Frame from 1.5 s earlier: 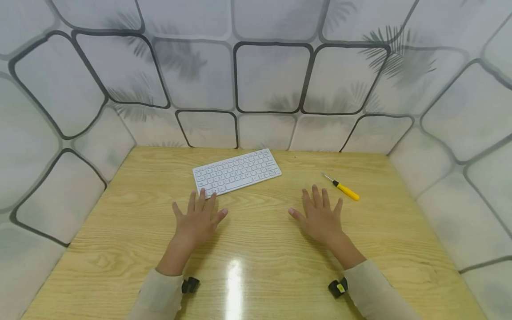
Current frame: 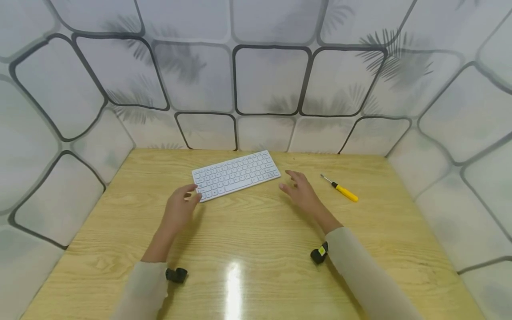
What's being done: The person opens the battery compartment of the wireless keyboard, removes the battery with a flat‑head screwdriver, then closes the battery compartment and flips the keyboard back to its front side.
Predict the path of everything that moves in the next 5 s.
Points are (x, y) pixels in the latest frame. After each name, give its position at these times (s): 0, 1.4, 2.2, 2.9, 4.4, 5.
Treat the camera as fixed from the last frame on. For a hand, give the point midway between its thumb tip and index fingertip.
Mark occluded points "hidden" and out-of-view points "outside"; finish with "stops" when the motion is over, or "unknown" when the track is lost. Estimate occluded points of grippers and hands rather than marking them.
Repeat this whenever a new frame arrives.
white wireless keyboard: (237, 175) (236, 175) (236, 175) (239, 177) (249, 186) (258, 191)
left hand: (199, 189) (197, 185) (197, 185) (197, 185) (207, 188) (215, 191)
right hand: (282, 178) (273, 163) (274, 165) (277, 168) (291, 182) (301, 189)

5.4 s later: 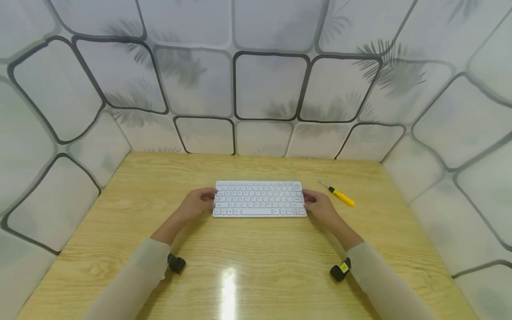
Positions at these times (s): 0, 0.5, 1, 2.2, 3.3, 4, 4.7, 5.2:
left hand: (216, 197) (218, 200) (219, 203) (219, 203) (222, 203) (264, 198) (293, 179) (292, 172)
right hand: (303, 197) (306, 201) (308, 204) (310, 195) (311, 189) (309, 185) (301, 180) (297, 174)

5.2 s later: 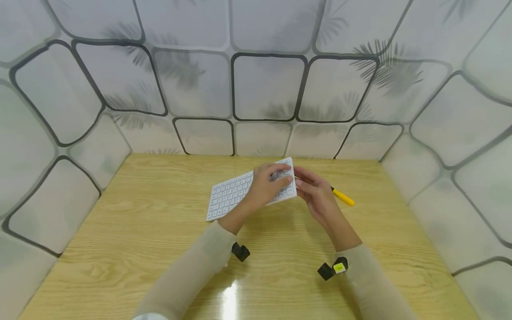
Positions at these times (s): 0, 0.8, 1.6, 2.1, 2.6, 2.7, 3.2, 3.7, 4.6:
white wireless keyboard: (253, 191) (262, 177) (270, 177) (267, 177) (255, 178) (254, 178) (244, 178) (233, 183) (233, 195)
left hand: (291, 172) (280, 147) (274, 136) (266, 136) (244, 140) (240, 140) (222, 145) (201, 155) (190, 180)
right hand: (296, 174) (286, 149) (279, 138) (272, 140) (254, 160) (252, 165) (249, 186) (252, 199) (272, 205)

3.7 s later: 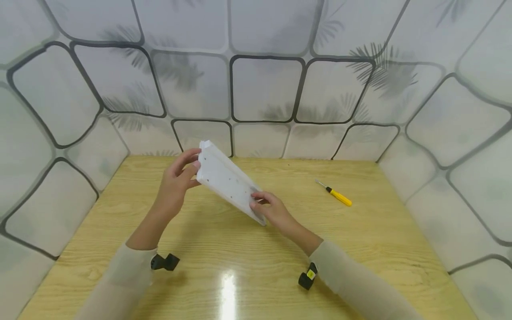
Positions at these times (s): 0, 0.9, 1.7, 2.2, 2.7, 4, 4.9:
white wireless keyboard: (232, 184) (232, 196) (250, 204) (263, 203) (266, 202) stops
left hand: (200, 156) (189, 181) (206, 196) (220, 197) (225, 196) (225, 201) (243, 188)
right hand: (251, 200) (271, 206) (291, 204) (303, 203) (306, 202) (306, 199) (301, 187)

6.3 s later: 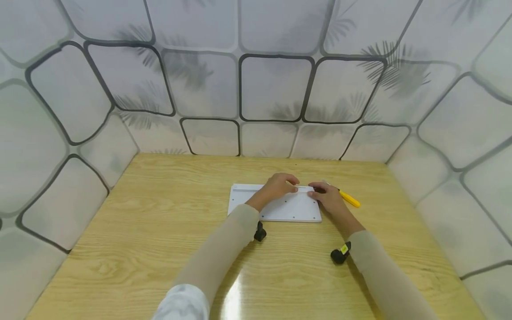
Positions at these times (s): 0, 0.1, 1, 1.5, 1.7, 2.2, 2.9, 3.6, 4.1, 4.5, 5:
small white battery cover: (302, 188) (302, 188) (302, 188) (302, 188) (302, 188) (304, 189) (304, 188) (304, 188) (301, 183) (290, 179) (282, 176)
left hand: (298, 186) (299, 186) (300, 187) (301, 187) (301, 187) (301, 188) (302, 186) (302, 185) (299, 181) (289, 178) (281, 174)

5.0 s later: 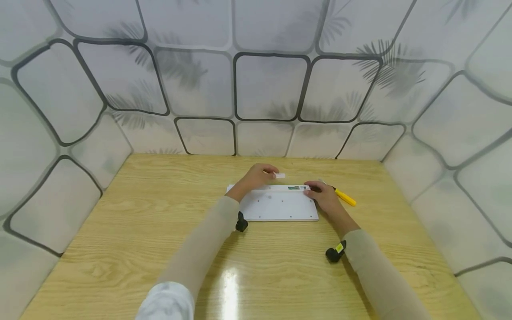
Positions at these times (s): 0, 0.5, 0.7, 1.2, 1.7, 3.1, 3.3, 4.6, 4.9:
small white battery cover: (278, 176) (260, 169) (255, 170) (249, 169) (248, 170) hidden (245, 170) stops
left hand: (277, 174) (259, 168) (254, 168) (247, 168) (246, 169) (264, 175) (270, 179) (288, 187) (288, 187)

